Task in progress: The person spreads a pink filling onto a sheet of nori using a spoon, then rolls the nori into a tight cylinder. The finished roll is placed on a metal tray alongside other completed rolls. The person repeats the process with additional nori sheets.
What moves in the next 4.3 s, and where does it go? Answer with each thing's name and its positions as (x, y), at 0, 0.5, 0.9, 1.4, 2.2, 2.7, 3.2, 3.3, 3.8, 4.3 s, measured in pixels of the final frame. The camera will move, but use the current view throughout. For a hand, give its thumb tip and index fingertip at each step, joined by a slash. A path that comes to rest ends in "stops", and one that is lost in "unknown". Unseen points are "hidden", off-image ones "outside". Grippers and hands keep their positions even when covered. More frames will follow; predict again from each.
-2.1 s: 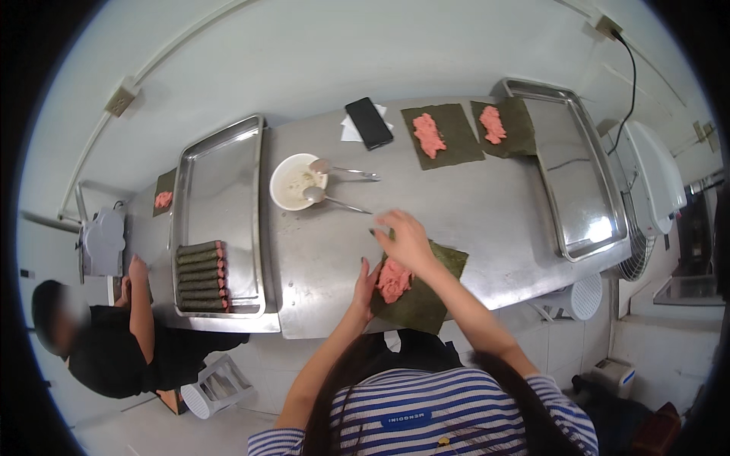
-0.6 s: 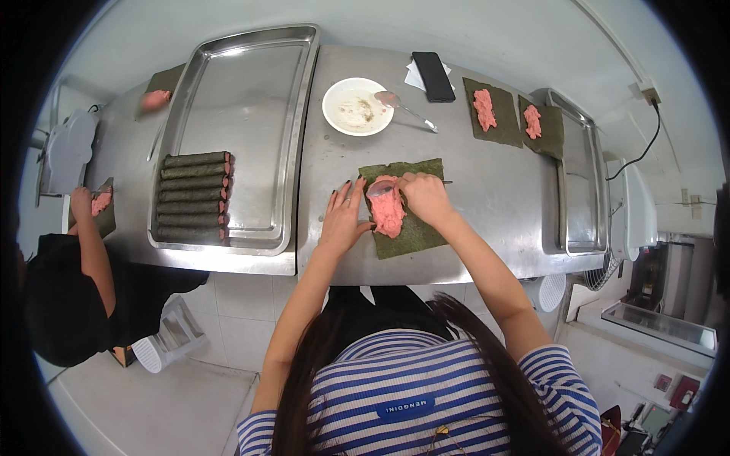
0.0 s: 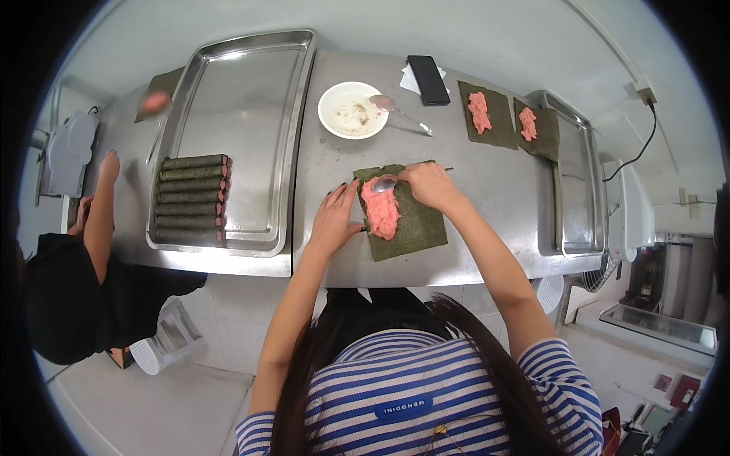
metal spoon: (394, 181) (389, 180) (382, 180) (391, 194) (392, 235) (393, 235) (397, 254) (400, 245) (392, 227) (389, 227)
left hand: (359, 228)/(356, 181) (358, 224)/(350, 177) (360, 225)/(349, 175) (365, 229)/(355, 182) (364, 242)/(362, 192) stops
right hand: (416, 182)/(404, 180) (407, 183)/(404, 182) (395, 184)/(398, 183) (410, 199)/(412, 195) (405, 246)/(408, 246) (412, 242)/(414, 238) (417, 256)/(419, 254) (425, 245)/(425, 244) (407, 229)/(411, 228) (406, 231)/(406, 228)

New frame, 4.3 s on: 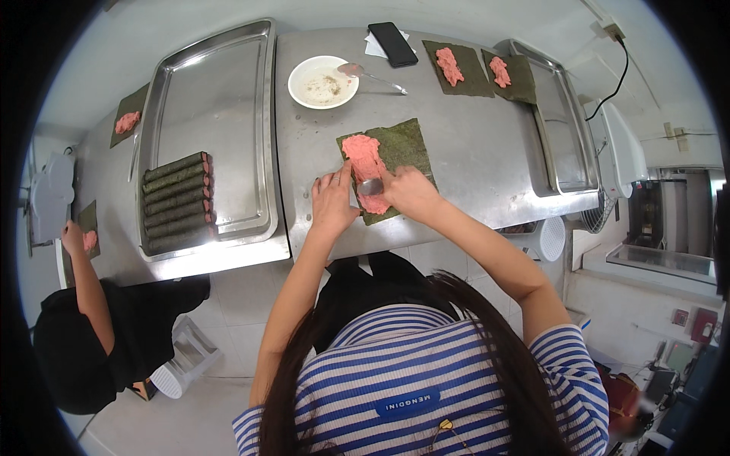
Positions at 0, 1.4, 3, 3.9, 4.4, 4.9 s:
metal spoon: (379, 186) (382, 192) (399, 214) (385, 190) (375, 161) (384, 173)
right hand: (397, 191)/(397, 188) (399, 202)/(402, 201) (417, 215)/(418, 213) (406, 194)/(406, 193) (397, 167)/(396, 167) (409, 174)/(406, 172)

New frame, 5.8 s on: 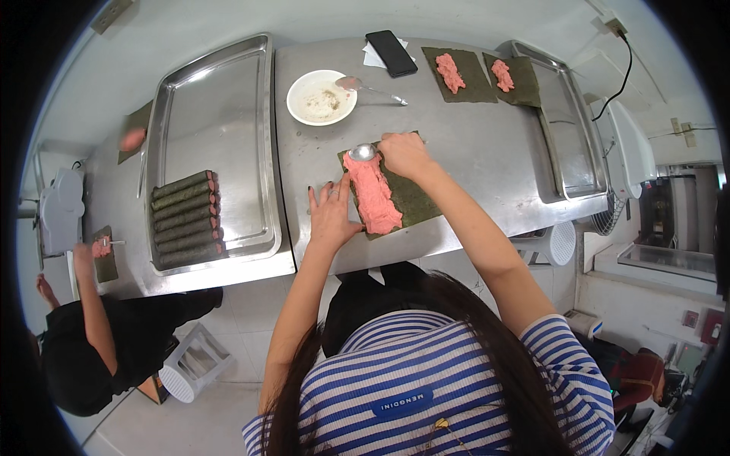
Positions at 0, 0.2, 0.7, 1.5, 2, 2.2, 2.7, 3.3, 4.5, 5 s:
metal spoon: (373, 150) (376, 150) (382, 156) (381, 199) (393, 213) (388, 226) (389, 209) (386, 232) (384, 180) (387, 207)
right hand: (389, 153)/(391, 153) (395, 153)/(395, 151) (406, 158)/(403, 156) (403, 199)/(405, 199) (411, 222)/(414, 220) (405, 241)/(407, 238) (405, 212)/(408, 207) (403, 247)/(407, 241) (406, 185)/(407, 183) (402, 205)/(404, 202)

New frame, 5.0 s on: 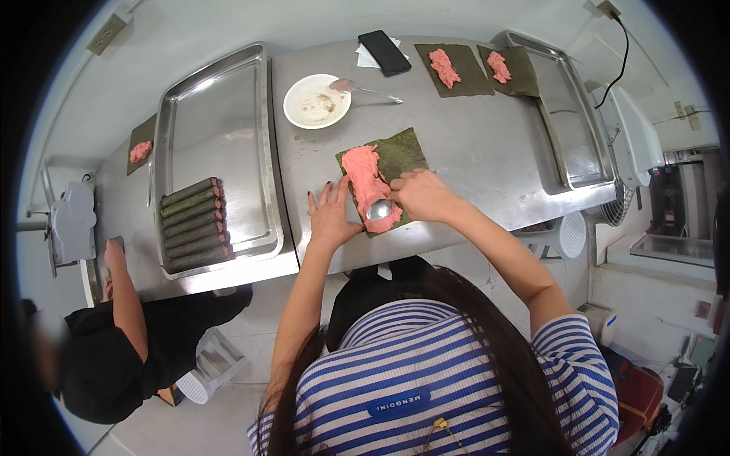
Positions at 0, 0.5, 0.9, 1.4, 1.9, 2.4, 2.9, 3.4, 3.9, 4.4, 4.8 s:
metal spoon: (387, 205) (368, 153) (367, 150) (391, 145) (379, 180) (387, 211) (379, 177) (388, 220) (393, 204) (390, 219) (395, 220)
right hand: (401, 202)/(403, 199) (383, 152)/(383, 150) (384, 154)/(384, 153) (410, 147)/(407, 146) (397, 183)/(398, 183) (409, 211)/(407, 212) (395, 182)/(399, 180) (406, 227)/(409, 225) (409, 211)/(412, 209) (405, 232)/(408, 231) (411, 227)/(414, 225)

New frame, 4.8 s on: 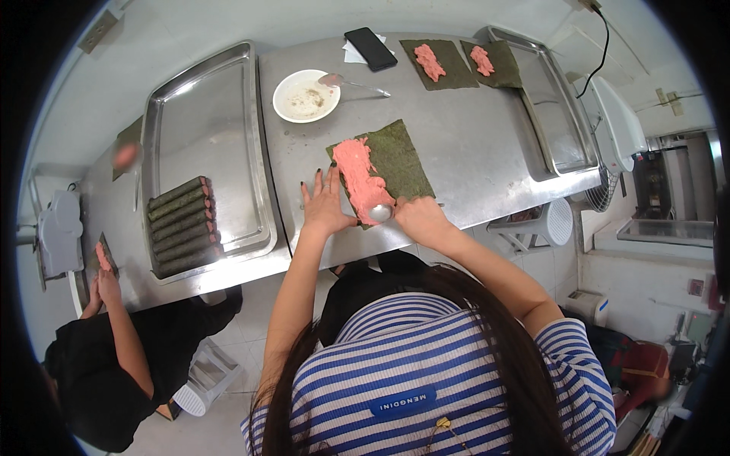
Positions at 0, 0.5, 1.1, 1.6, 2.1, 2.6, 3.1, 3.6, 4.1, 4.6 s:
metal spoon: (388, 211) (396, 211) (419, 180) (417, 172) (416, 174) (416, 176) (414, 177) (415, 194) stops
right hand: (403, 217)/(406, 215) (415, 214)/(414, 210) (440, 184)/(433, 185) (437, 173)/(429, 169) (434, 172)/(424, 166) (434, 175)/(425, 169) (428, 175)/(419, 170) (372, 231)/(345, 218) (372, 212)/(361, 203) (373, 207)/(365, 197)

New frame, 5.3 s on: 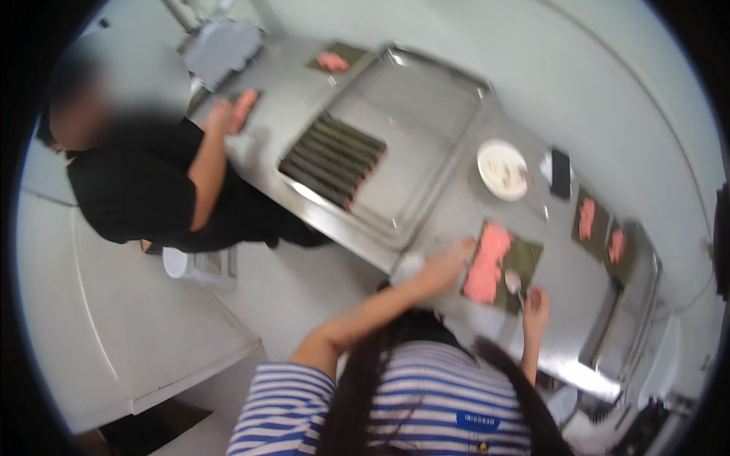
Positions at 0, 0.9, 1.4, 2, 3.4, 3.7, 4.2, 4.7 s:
metal spoon: (517, 288) (518, 287) (540, 262) (515, 258) (520, 227) (538, 237) (503, 287) (497, 286)
left hand: (463, 264)/(472, 244) (455, 261)/(466, 237) (459, 248)/(472, 231) (463, 254)/(474, 236) (463, 256)/(474, 238) (463, 256)/(473, 238) (465, 253)/(476, 235) (448, 285)/(456, 243)
right hand: (528, 299)/(534, 288) (522, 306)/(526, 302) (540, 282)/(537, 272) (524, 268)/(517, 258) (523, 245)/(523, 242) (538, 253)/(533, 246) (513, 296)/(502, 287) (503, 305)/(499, 297)

